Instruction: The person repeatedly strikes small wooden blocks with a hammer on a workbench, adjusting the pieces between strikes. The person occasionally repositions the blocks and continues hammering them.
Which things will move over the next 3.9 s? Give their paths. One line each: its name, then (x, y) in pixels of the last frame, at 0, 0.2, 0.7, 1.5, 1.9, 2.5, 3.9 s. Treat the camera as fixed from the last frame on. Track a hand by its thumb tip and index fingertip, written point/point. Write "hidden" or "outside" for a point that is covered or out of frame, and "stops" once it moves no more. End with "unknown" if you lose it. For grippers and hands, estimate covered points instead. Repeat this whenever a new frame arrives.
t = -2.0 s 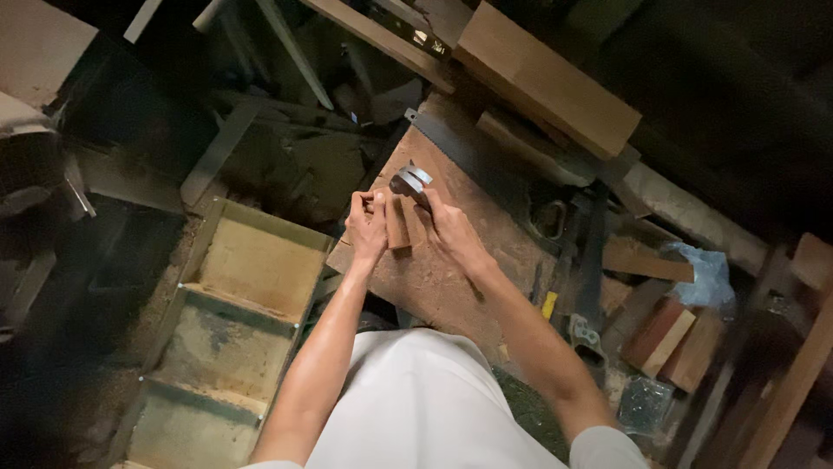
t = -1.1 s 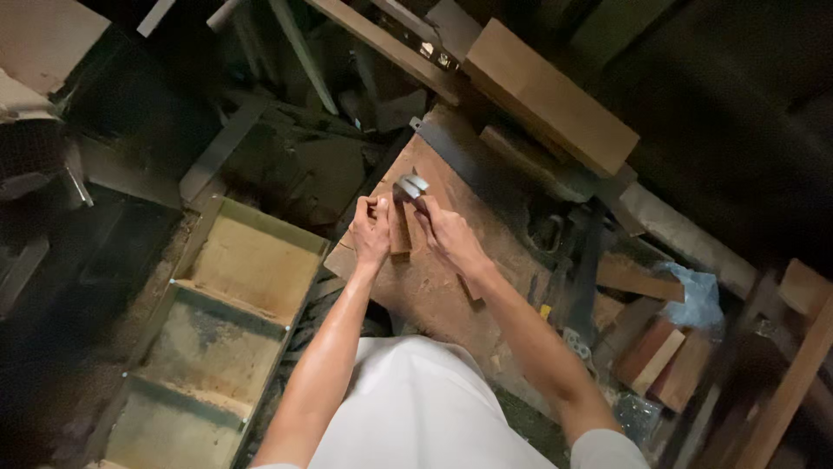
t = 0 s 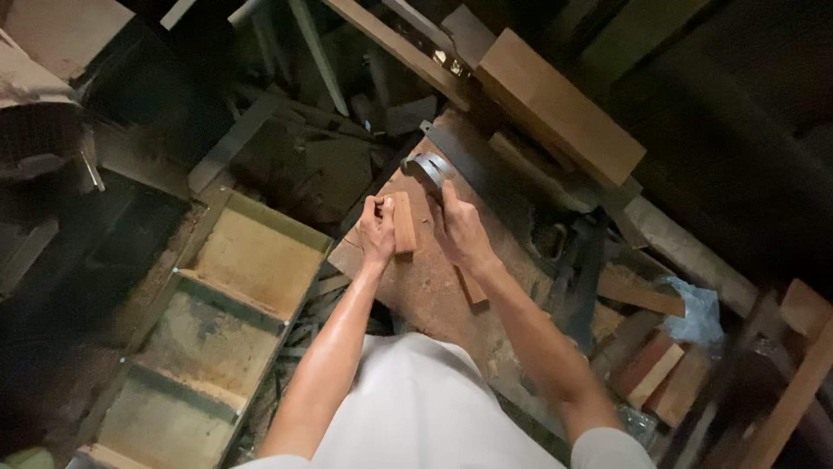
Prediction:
claw hammer: (433, 181) (426, 187) (434, 172) (454, 158) (439, 155) (422, 185) (439, 179)
left hand: (388, 200)/(386, 206) (389, 200)/(386, 203) (383, 200)/(383, 206) (400, 210)/(383, 194) stops
right hand: (431, 201)/(439, 191) (429, 209)/(429, 197) (432, 198)/(440, 176) (450, 180)/(452, 170) (442, 189)/(443, 165) (427, 205)/(424, 184) (436, 198)/(438, 186)

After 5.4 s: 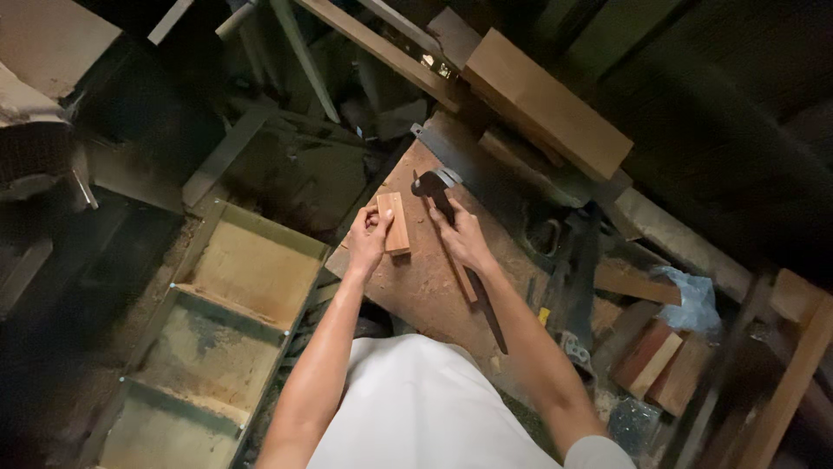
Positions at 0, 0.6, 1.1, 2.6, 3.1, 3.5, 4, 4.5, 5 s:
claw hammer: (441, 201) (424, 198) (423, 189) (442, 187) (435, 196) (421, 202) (427, 179) stops
left hand: (389, 212)/(384, 210) (391, 211)/(381, 208) (392, 209)/(378, 202) (392, 212)/(378, 206) (368, 209)/(379, 214) (386, 210)/(381, 209) stops
right hand: (433, 210)/(437, 199) (422, 211)/(425, 208) (423, 199)/(425, 190) (436, 198)/(440, 200) (430, 207)/(434, 212) (421, 214)/(424, 214) (429, 199)/(427, 200) (425, 202)/(428, 196) (426, 202)/(420, 198)

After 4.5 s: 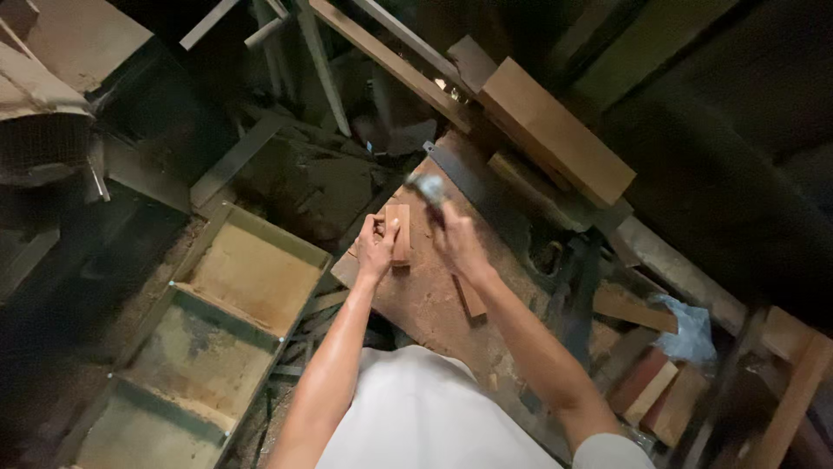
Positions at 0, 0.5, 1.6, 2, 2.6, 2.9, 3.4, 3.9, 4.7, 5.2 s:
claw hammer: (433, 197) (431, 194) (463, 226) (459, 247) (461, 245) (463, 246) (487, 287) (493, 304) (537, 351) (565, 394)
small joined wooden block assembly: (397, 236) (396, 236) (414, 235) (419, 258) (422, 262) (418, 268) (419, 265) (385, 179) stops
left hand: (396, 219)/(386, 222) (394, 218)/(385, 220) (430, 269)/(420, 252) (430, 303)/(426, 278) (406, 246)/(396, 234) (420, 243)/(404, 223) (430, 268)/(426, 221) (470, 296)/(466, 249) (516, 299)/(518, 286) (549, 341)/(552, 332)
right hand: (432, 214)/(436, 208) (433, 214)/(427, 210) (453, 227)/(454, 234) (434, 271)/(444, 263) (436, 269)/(445, 259) (437, 268)/(453, 252) (466, 298)/(475, 311) (477, 316)/(484, 321) (532, 349)/(531, 355) (557, 391)/(554, 399)

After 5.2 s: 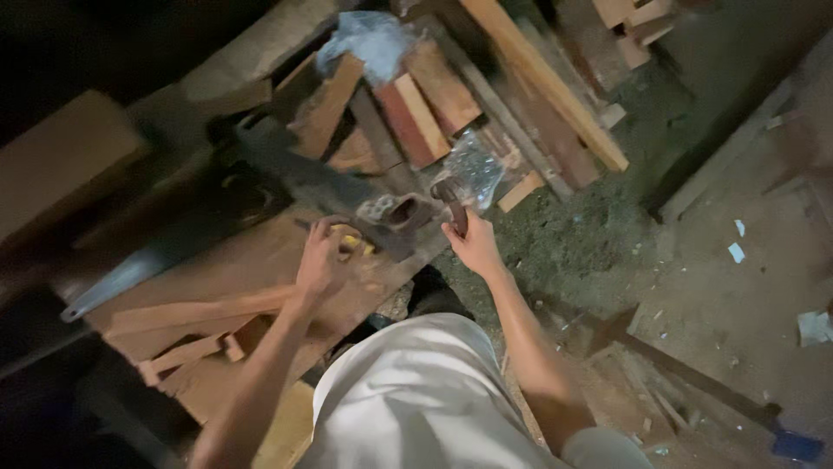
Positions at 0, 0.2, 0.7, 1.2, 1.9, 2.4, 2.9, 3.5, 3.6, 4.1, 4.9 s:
claw hammer: (454, 208) (465, 208) (454, 202) (457, 179) (449, 195) (408, 192) (415, 198) (372, 200) (365, 198) (366, 196) (433, 179)
flat brown wooden slat with a pale side: hidden (263, 85) (263, 85) (263, 85) (263, 85) (274, 110) (260, 185) (218, 291) (223, 295) (246, 290) (328, 221)
left hand: (361, 248)/(354, 235) (368, 237)/(360, 223) (400, 189)/(392, 176) (432, 179)/(426, 166) (337, 152)/(332, 144) (294, 139)/(285, 112) (309, 202)/(304, 178) (158, 325)/(194, 306) (160, 327)/(197, 314) (175, 309)/(207, 302) (303, 228)/(293, 216)
right hand: (444, 224)/(456, 225) (454, 220)/(466, 216) (453, 218)/(466, 200) (459, 195)/(469, 173) (448, 209)/(457, 185) (408, 211)/(412, 191) (410, 217)/(413, 189) (359, 226)/(376, 214) (352, 222)/(368, 212) (349, 248)/(345, 204) (405, 197)/(420, 188)

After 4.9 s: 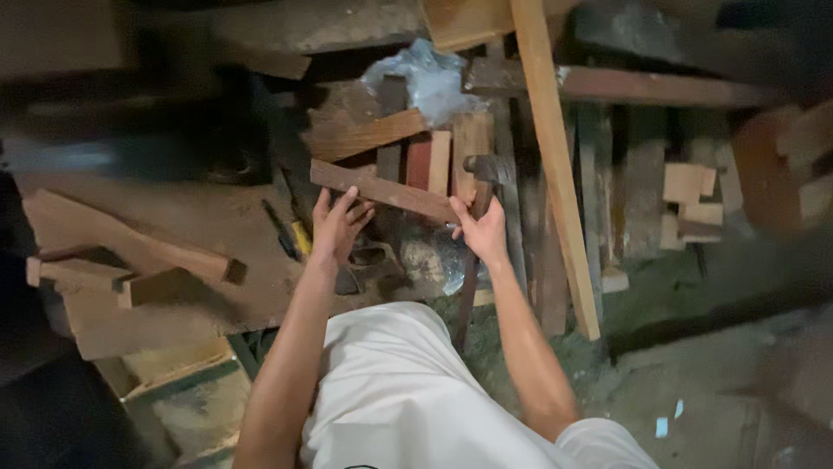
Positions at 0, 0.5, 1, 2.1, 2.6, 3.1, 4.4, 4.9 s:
claw hammer: (483, 193) (504, 206) (488, 229) (479, 227) (478, 226) (417, 168) (110, 287) (86, 265)
flat brown wooden slat with a pale side: (387, 191) (424, 154) (424, 154) (424, 154) (424, 154) (376, 159) (64, 305) (67, 299)
left hand: (352, 191)/(341, 179) (412, 200)/(414, 202) (445, 205)/(440, 194) (436, 216)/(435, 206) (418, 206)/(415, 198) (330, 211)/(328, 203) (81, 324)/(78, 320) (39, 322)/(29, 313)
right hand: (454, 198)/(467, 197) (482, 213)/(497, 210) (468, 237)/(495, 225) (465, 241)/(498, 219) (464, 239)/(492, 220) (417, 189)/(427, 167) (126, 314)/(121, 281) (90, 302)/(102, 264)

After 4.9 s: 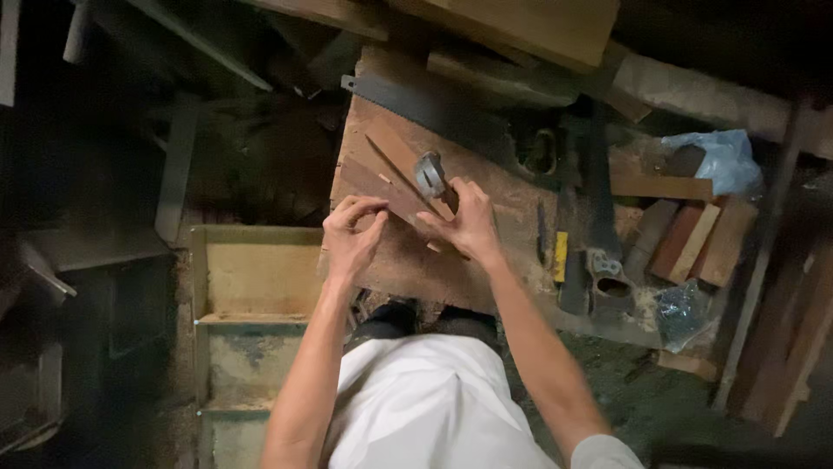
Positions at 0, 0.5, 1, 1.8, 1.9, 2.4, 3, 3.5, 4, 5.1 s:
claw hammer: (437, 184) (433, 163) (426, 168) (419, 173) (417, 172) (431, 164) (434, 165) (453, 164) (459, 170) (453, 212)
flat brown wooden slat with a pale side: (397, 202) (403, 205) (403, 205) (398, 211) (397, 209) (391, 192) (397, 194) (417, 193) (422, 197) (409, 219)
left hand: (384, 211)/(383, 200) (381, 198)/(380, 184) (390, 196)/(388, 187) (388, 200)/(386, 192) (383, 200)/(380, 191) (344, 207)/(343, 200) (362, 204)/(349, 191) (413, 202)/(364, 185) (367, 214)/(347, 202) (382, 231)/(382, 231)
right hand: (418, 215)/(447, 190) (426, 178)/(429, 167) (430, 187)/(422, 176) (403, 211)/(408, 185) (404, 211)/(410, 186) (407, 189)/(417, 182) (411, 189)/(423, 182) (428, 182)/(440, 179) (435, 186)/(447, 184) (426, 224)/(431, 223)

